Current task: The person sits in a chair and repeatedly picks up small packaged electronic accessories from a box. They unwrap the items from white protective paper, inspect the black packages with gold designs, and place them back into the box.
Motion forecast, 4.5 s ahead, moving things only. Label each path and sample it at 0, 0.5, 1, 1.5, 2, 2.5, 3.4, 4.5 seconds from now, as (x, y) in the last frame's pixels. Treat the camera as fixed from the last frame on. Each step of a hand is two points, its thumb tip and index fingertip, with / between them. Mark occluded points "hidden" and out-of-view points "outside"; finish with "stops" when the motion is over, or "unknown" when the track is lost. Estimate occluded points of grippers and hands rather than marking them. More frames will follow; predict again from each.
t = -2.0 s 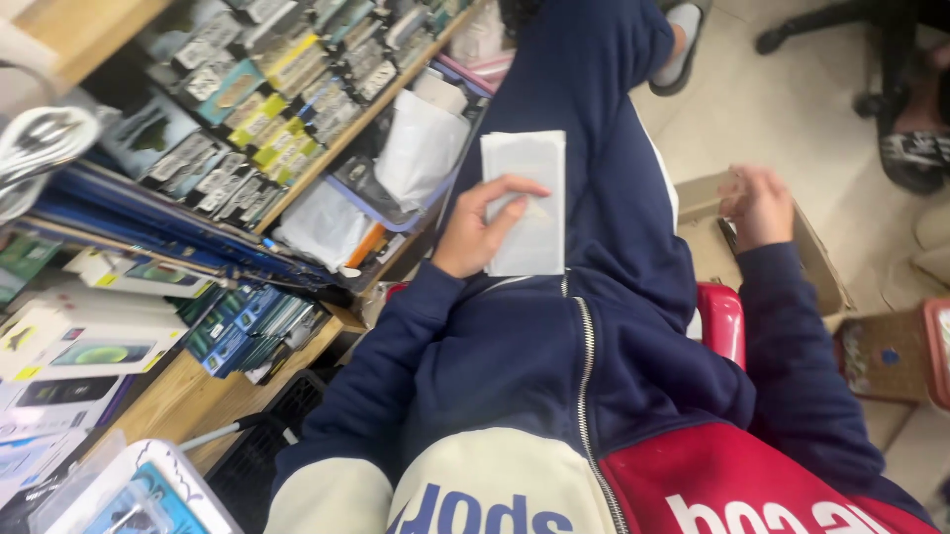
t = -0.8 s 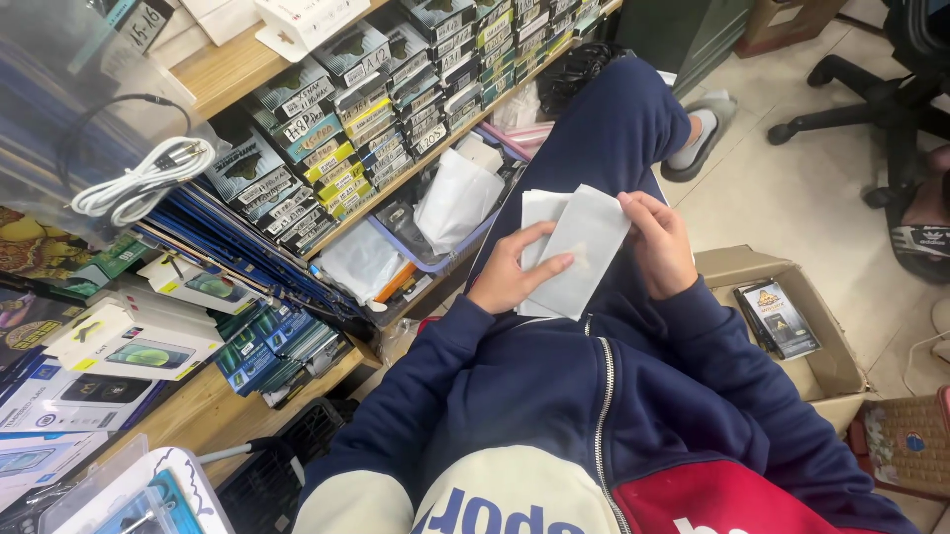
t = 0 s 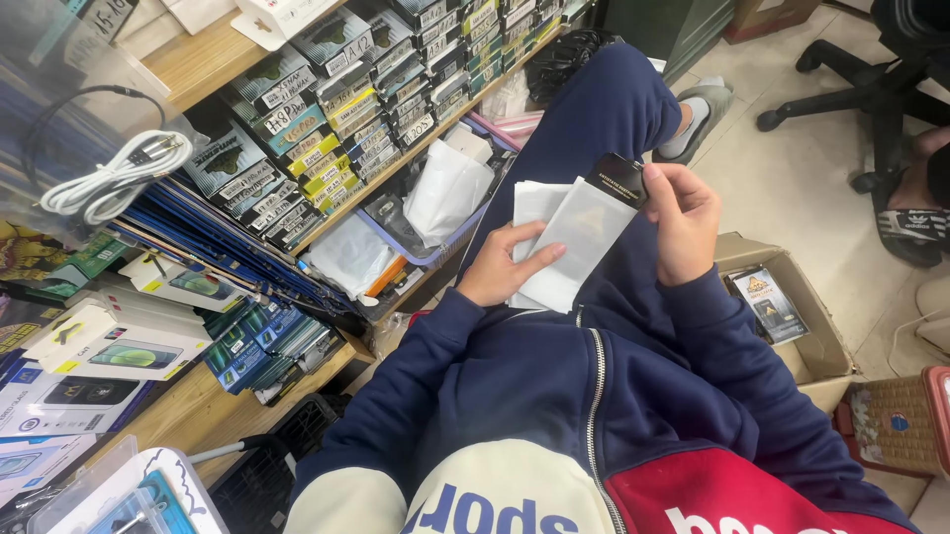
white protective sleeve: (574, 245) (574, 244) (571, 241) (564, 240) (558, 242) (555, 244) (553, 248) (547, 236)
black and gold screen protector: (594, 217) (611, 188) (678, 153) (610, 183) (595, 191) (597, 191) (593, 190) (579, 176)
stack of white sleeves: (536, 237) (536, 238) (533, 237) (530, 239) (526, 239) (522, 238) (520, 239) (515, 235)
left hand: (569, 248)/(565, 239) (567, 247)/(566, 238) (566, 242)/(565, 234) (560, 239)/(565, 238) (556, 235)/(563, 237) (548, 234)/(555, 234) (548, 228)/(555, 229) (538, 214)/(545, 227)
right hand: (647, 169)/(639, 171) (643, 175)/(634, 191) (713, 151)/(692, 173) (633, 170)/(625, 189) (627, 187)/(640, 137) (576, 227)/(548, 206) (613, 197)/(622, 140) (610, 198)/(632, 136)

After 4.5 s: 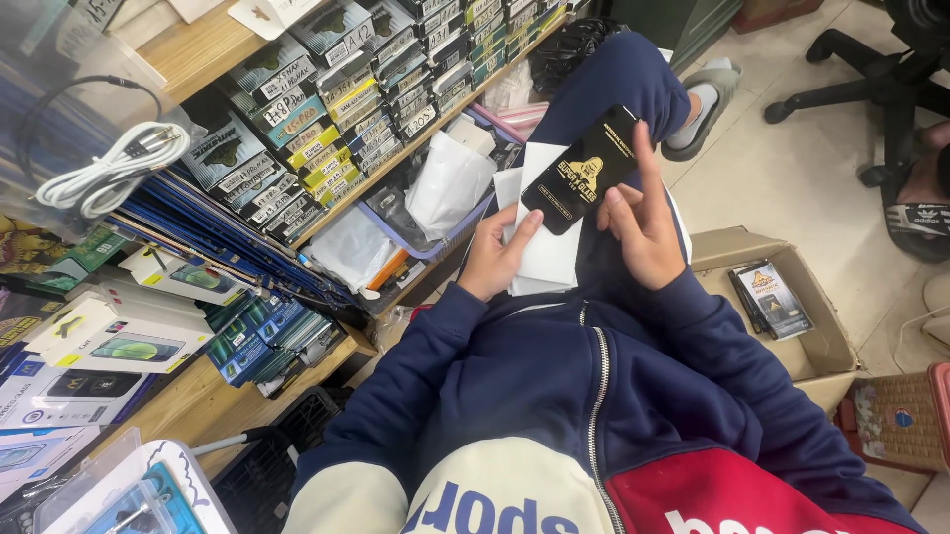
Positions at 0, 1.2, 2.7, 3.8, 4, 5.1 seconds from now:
black and gold screen protector: (585, 169) (587, 169) (603, 186) (593, 180) stops
right hand: (616, 192)/(639, 128) (613, 193)/(642, 128) (564, 241)/(540, 210) (630, 182)/(651, 128) (622, 190)/(628, 139) (619, 193)/(624, 162)

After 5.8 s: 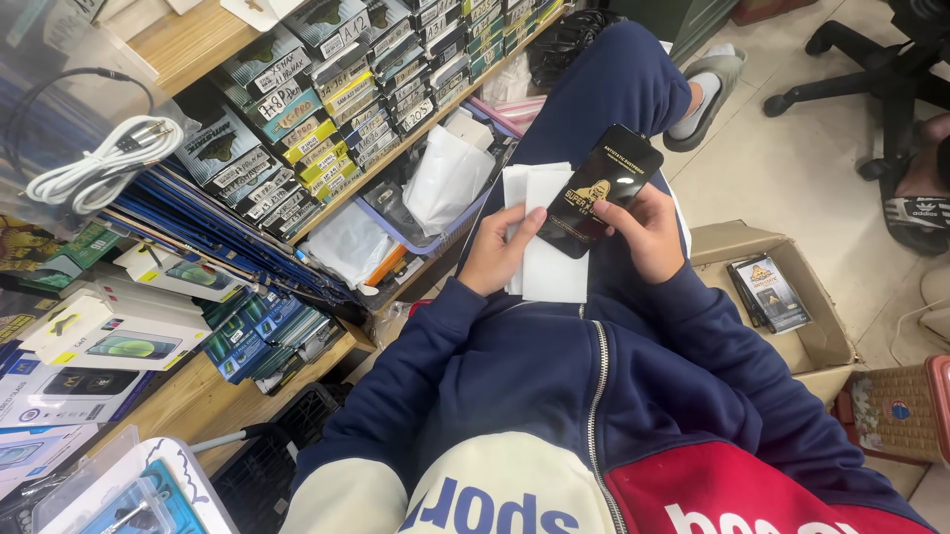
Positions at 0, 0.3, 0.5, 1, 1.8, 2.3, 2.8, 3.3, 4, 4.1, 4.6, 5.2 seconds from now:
black and gold screen protector: (598, 191) (653, 151) (667, 147) (649, 153) (639, 158) (617, 168) (611, 173) (604, 172) (607, 175) (607, 176) (586, 198) (582, 191)
left hand: (541, 215)/(553, 216) (554, 217)/(563, 219) (564, 224)/(568, 222) (559, 225)/(564, 224) (566, 227)/(568, 220) (564, 228)/(566, 221) stops
right hand: (594, 204)/(598, 197) (651, 160)/(659, 148) (662, 156)/(674, 144) (641, 171)/(652, 156) (645, 167)/(645, 167) (618, 178)/(620, 174) (619, 179)/(617, 177) (605, 182)/(608, 173) (602, 195)/(703, 100) (595, 198)/(681, 111) (594, 193)/(636, 117) (591, 195)/(637, 119)

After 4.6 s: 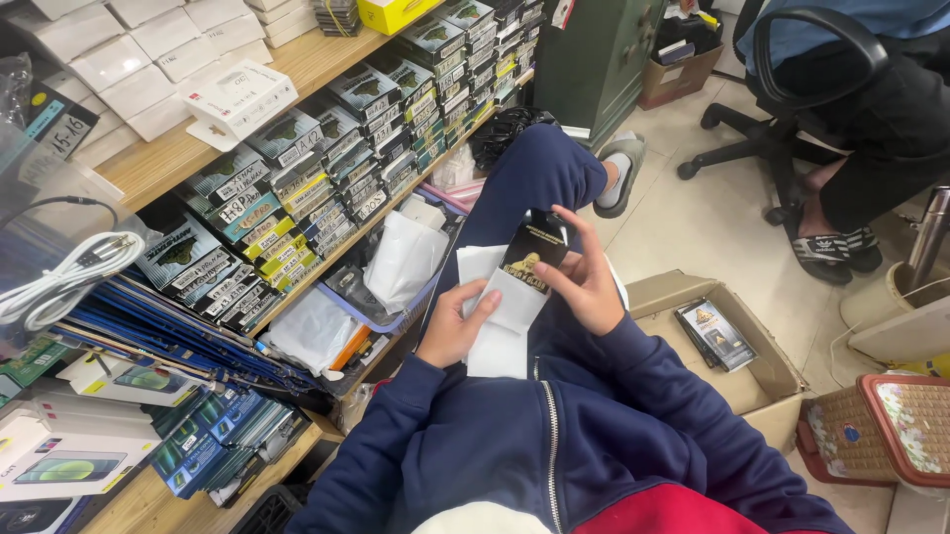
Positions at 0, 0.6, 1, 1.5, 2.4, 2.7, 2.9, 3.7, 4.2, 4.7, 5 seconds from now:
white protective sleeve: (503, 322) (504, 318) (507, 317) (506, 313) (511, 314) (516, 311) (566, 267) (694, 335) (698, 398) hidden hidden
stack of white sleeves: (477, 298) (476, 299) (476, 298) (475, 295) (479, 300) (482, 300) (492, 305) (498, 306) (499, 303) (494, 304) (491, 303)
right hand: (530, 266)/(555, 200) (528, 267)/(556, 202) (542, 257)/(570, 203) (526, 268)/(574, 191) (528, 277)/(531, 252) (531, 279)/(535, 245) (593, 238)/(605, 211) (723, 341)/(750, 334) (683, 409)/(697, 409) (662, 382)/(672, 378) (641, 346)/(647, 342)

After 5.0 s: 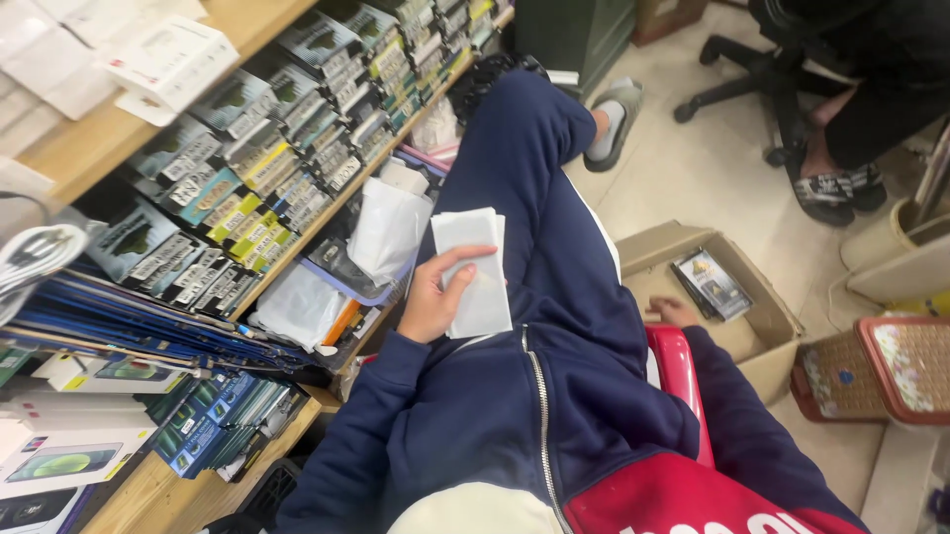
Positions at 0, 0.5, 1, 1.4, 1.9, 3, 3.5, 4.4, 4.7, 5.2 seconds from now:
stack of white sleeves: (473, 273) (473, 275) (458, 278) (467, 294) (468, 288) stops
white protective sleeve: (471, 273) (473, 275) (487, 269) (492, 239) (496, 257) (497, 260) (484, 257) (478, 259) stops
black and gold screen protector: hidden hidden hidden hidden hidden (562, 199) (584, 192) (512, 222) stops
left hand: (476, 264)/(495, 249) (484, 269)/(495, 250) (480, 269)/(482, 233) (480, 271)/(462, 219) (496, 284)/(490, 256) (490, 269)/(494, 262) (478, 258)/(487, 261) (474, 253)/(485, 259) stops
right hand: (638, 301)/(644, 297) (531, 203)/(516, 179) (508, 240)/(504, 197) (528, 218)/(529, 181) (543, 203)/(525, 201) (596, 168)/(590, 178) (629, 172)/(621, 173) (503, 247)/(479, 211) (490, 262)/(457, 240) (519, 233)/(505, 186)

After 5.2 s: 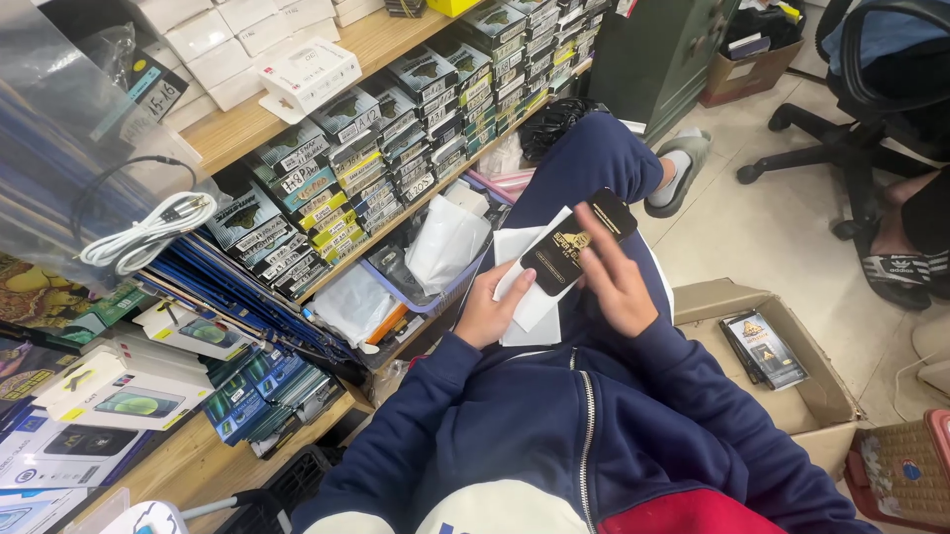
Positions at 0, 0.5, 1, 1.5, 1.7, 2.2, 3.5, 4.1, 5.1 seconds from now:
right hand: (586, 253)/(579, 209) (569, 266)/(554, 230) (553, 287)/(533, 252) (602, 246)/(608, 199) (587, 254)/(583, 209) (551, 298)/(531, 285) (562, 280)/(545, 246) (548, 285)/(530, 252) (549, 299)/(531, 265)

